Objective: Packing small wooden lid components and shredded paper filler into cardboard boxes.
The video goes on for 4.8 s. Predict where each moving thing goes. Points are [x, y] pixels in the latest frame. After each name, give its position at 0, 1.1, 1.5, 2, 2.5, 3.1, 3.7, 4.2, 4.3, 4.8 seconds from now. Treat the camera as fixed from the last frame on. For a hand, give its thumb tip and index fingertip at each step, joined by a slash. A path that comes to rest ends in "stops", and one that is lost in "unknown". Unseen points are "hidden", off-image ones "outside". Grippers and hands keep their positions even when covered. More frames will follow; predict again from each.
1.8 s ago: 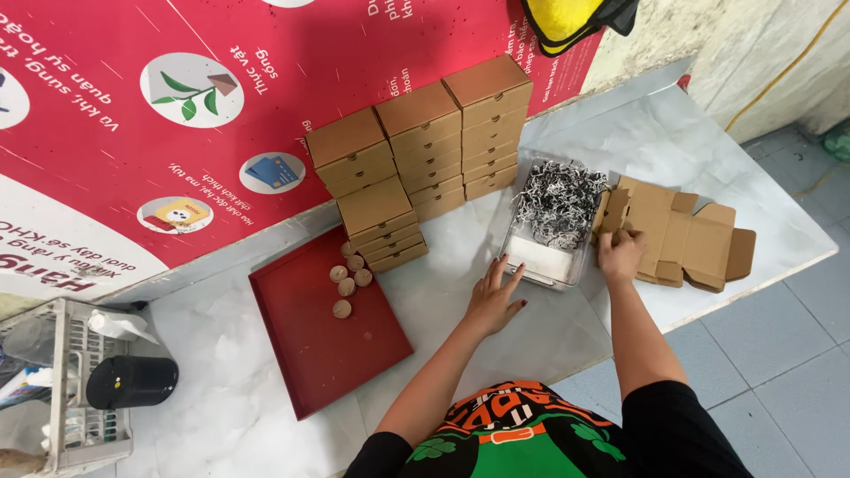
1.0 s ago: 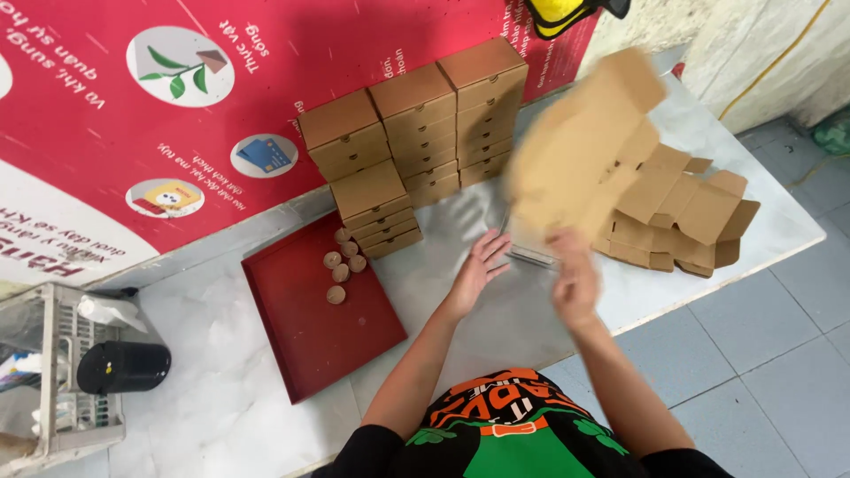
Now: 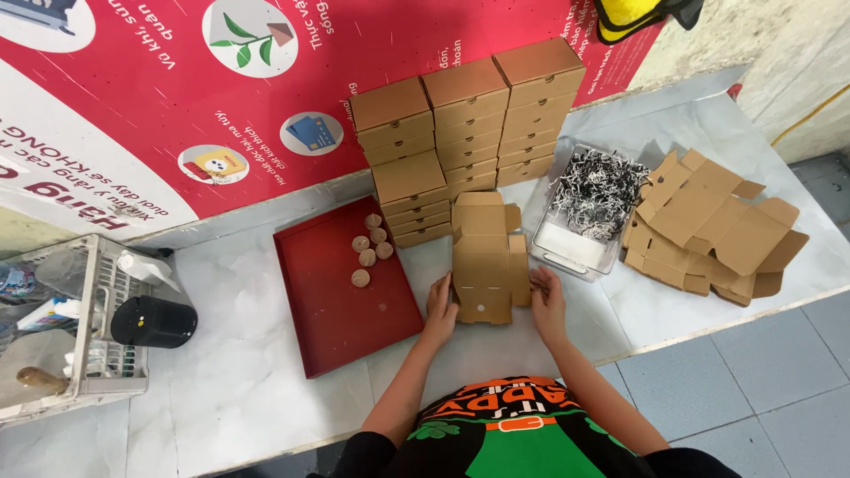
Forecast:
brown folding cardboard box: [485, 263] [488, 269] [488, 269] [489, 256] [489, 254] [495, 242] [497, 233] stops
clear plastic bin: [586, 212] [586, 212] [586, 212] [586, 212] [586, 212] [585, 225] stops
left hand: [457, 308]/[447, 271] [464, 328]/[460, 252] [469, 311]/[463, 254] [475, 300]/[460, 255] [478, 294]/[472, 292] [481, 283]/[481, 269] [512, 268]/[504, 243] [563, 247]/[568, 228] [563, 243]/[568, 221] [575, 261]/[577, 250]
right hand: [536, 288]/[541, 266] [507, 301]/[516, 253] [506, 292]/[515, 252] [514, 284]/[520, 259] [500, 298]/[503, 292] [565, 263]/[568, 246] [564, 264]/[569, 263] [572, 258]/[562, 247] [577, 262]/[565, 253] [589, 236]/[589, 218]

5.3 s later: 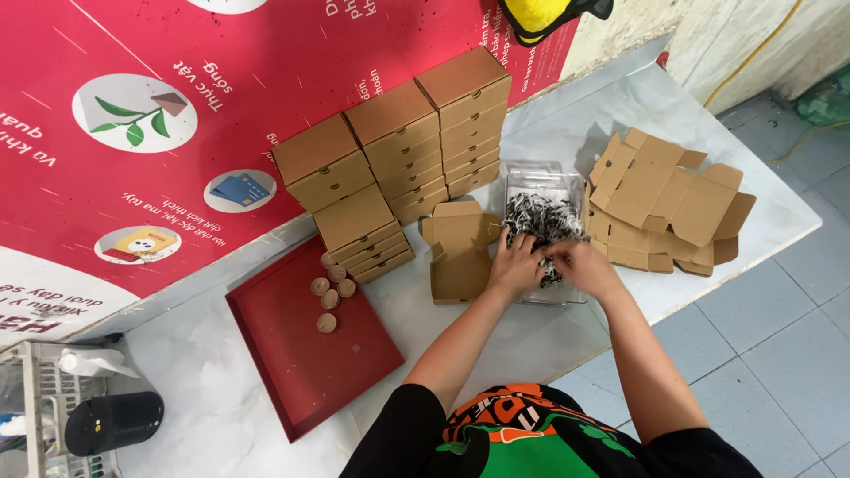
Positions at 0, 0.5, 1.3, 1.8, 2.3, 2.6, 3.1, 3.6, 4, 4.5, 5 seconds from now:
tuft of shredded paper: hidden hidden hidden hidden hidden hidden hidden hidden hidden [565, 210] [556, 225]
left hand: [541, 267]/[543, 246] [535, 255]/[537, 223] [539, 258]/[538, 228] [538, 263]/[541, 241] [541, 266]/[546, 251] [541, 262]/[546, 243] [539, 263]/[540, 251] [541, 250]/[536, 235] [547, 248]/[541, 247] [549, 232]/[545, 231] [552, 238]/[539, 203]
right hand: [555, 260]/[547, 252] [545, 268]/[536, 251] [553, 230]/[561, 233] [549, 236]/[551, 215] [557, 227]/[550, 214] [553, 244]/[563, 207] [550, 246]/[550, 212] [553, 221]/[555, 210] [570, 205]/[566, 199] [581, 193]/[574, 190] [559, 236]/[558, 223]

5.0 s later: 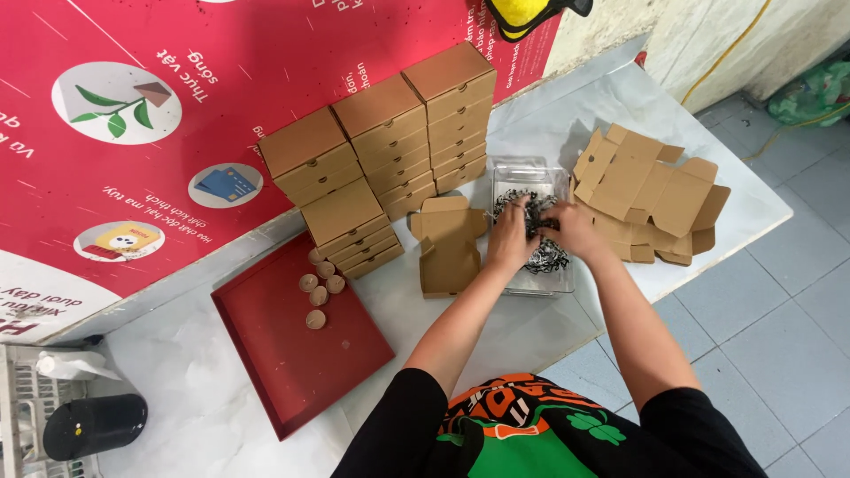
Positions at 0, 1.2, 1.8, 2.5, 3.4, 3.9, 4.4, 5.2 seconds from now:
heap of black-and-white shredded paper: [534, 232] [516, 252] [516, 252] [518, 237] [531, 227] [523, 235] [523, 235] [524, 204]
tuft of shredded paper: [541, 220] [477, 233] [437, 289] [436, 280] [436, 280] [436, 280] hidden hidden
tuft of shredded paper: hidden hidden hidden hidden [558, 183] [524, 186] [437, 275] hidden
left hand: [537, 234]/[523, 200] [480, 266]/[464, 214] [429, 278]/[429, 263] [504, 270]/[505, 252] [553, 247]/[546, 224] [502, 263]/[503, 246] [414, 269]/[415, 252] [472, 304]/[464, 290]
right hand: [544, 232]/[542, 219] [489, 215]/[483, 212] [464, 278]/[449, 263] [531, 247]/[530, 232] [565, 175]/[562, 178] [533, 184]/[530, 181] [445, 270]/[436, 259] [508, 271]/[508, 251]

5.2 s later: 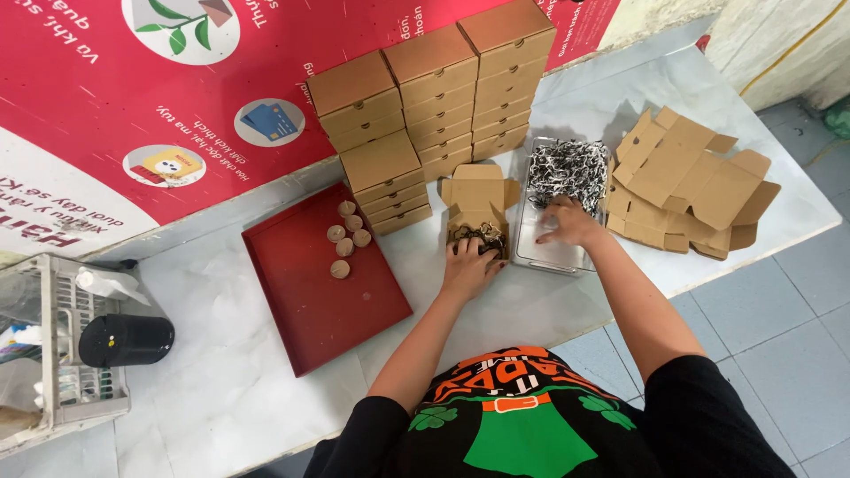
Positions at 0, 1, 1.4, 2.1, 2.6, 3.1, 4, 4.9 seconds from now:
small clear plastic bag: [547, 242] [563, 214] [473, 234] [408, 287] [398, 287] [392, 295] [386, 317] [311, 322]
left hand: [502, 265]/[495, 253] [476, 244]/[475, 231] [452, 247]/[445, 223] [392, 287]/[387, 269] [388, 293]/[389, 292] [387, 301]/[386, 302] [387, 326]/[375, 323] [301, 336]/[294, 333]
right hand: [540, 242]/[543, 222] [571, 198]/[570, 194] [497, 225]/[492, 221] [434, 289]/[421, 288] [409, 300]/[404, 260] [400, 306]/[402, 293] [396, 324]/[396, 312] [329, 293]/[319, 277]

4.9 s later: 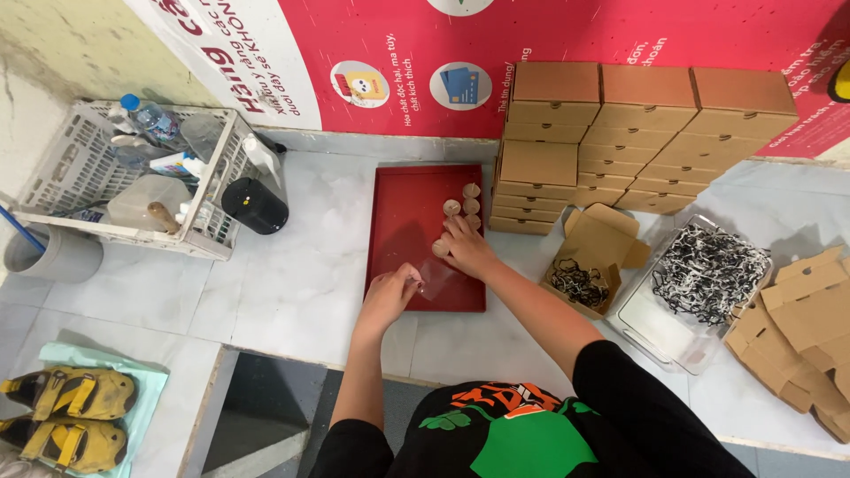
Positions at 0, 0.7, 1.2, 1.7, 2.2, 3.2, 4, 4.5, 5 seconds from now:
brown folding cardboard box: [592, 259] [592, 259] [592, 259] [592, 259] [592, 259] [592, 259] [606, 267] [631, 276] [660, 285]
small clear plastic bag: [432, 276] [465, 281] [523, 271] [577, 273] [601, 276] [622, 281] [612, 289] [635, 299] [666, 317]
round wooden lid: [440, 247] [472, 249] [555, 246] [569, 263] [582, 278] [607, 278] [599, 289] [613, 295] [643, 311]
left hand: [418, 283]/[414, 277] [455, 288]/[453, 283] [524, 282]/[520, 278] [566, 288]/[568, 284] [590, 266]/[586, 257] [596, 269]/[591, 263] [582, 284]/[579, 265] [597, 289]/[606, 260] [641, 348]/[640, 265]
right hand: [445, 257]/[444, 238] [471, 265]/[479, 247] [573, 266]/[570, 240] [598, 281]/[588, 260] [616, 294]/[611, 279] [649, 300]/[647, 298] [624, 311]/[629, 308] [690, 316]/[687, 299] [745, 309]/[727, 301]

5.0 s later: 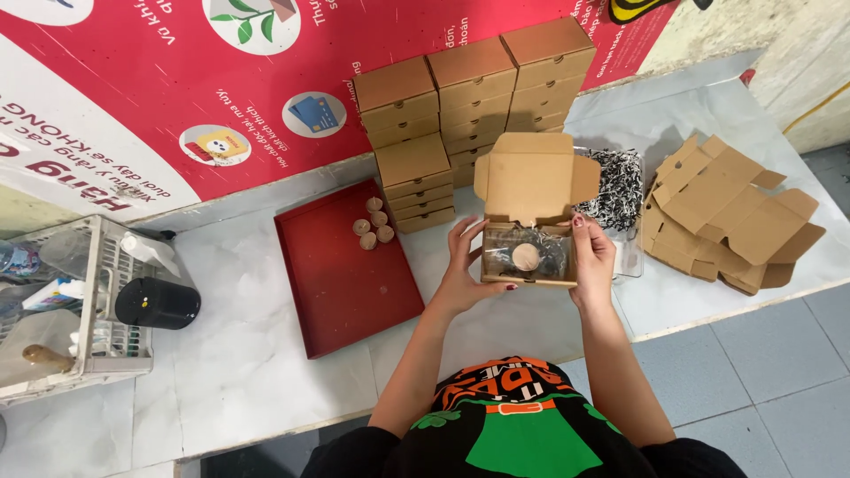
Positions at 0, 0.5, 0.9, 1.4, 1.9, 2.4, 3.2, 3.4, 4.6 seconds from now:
brown folding cardboard box: [529, 228] [510, 235] [500, 241] [465, 236] [407, 177] [398, 151] [406, 148] stops
flat cardboard box blank: [733, 203] [733, 203] [733, 203] [733, 203] [733, 203] [733, 203] [733, 203] [733, 203] [730, 228]
clear plastic bin: [611, 212] [611, 212] [611, 212] [611, 212] [611, 212] [611, 212] [588, 206] [582, 202] [586, 192]
small clear plastic bag: [526, 255] [508, 247] [495, 250] hidden hidden hidden hidden hidden hidden
round wooden lid: [526, 256] [505, 248] hidden hidden hidden hidden hidden hidden hidden
left hand: [514, 289]/[485, 220] [498, 278]/[463, 216] [483, 267]/[447, 215] [455, 261]/[419, 219] [402, 202]/[359, 166] [391, 178]/[359, 145] [453, 205]/[421, 191] [526, 254]/[533, 232] [550, 265]/[556, 233]
right hand: [580, 223]/[568, 221] [572, 224]/[550, 215] [559, 226]/[540, 213] [495, 260]/[495, 223] [432, 200]/[429, 168] [418, 183]/[423, 133] [538, 259]/[537, 253] [565, 226]/[564, 218] [685, 227]/[683, 227]

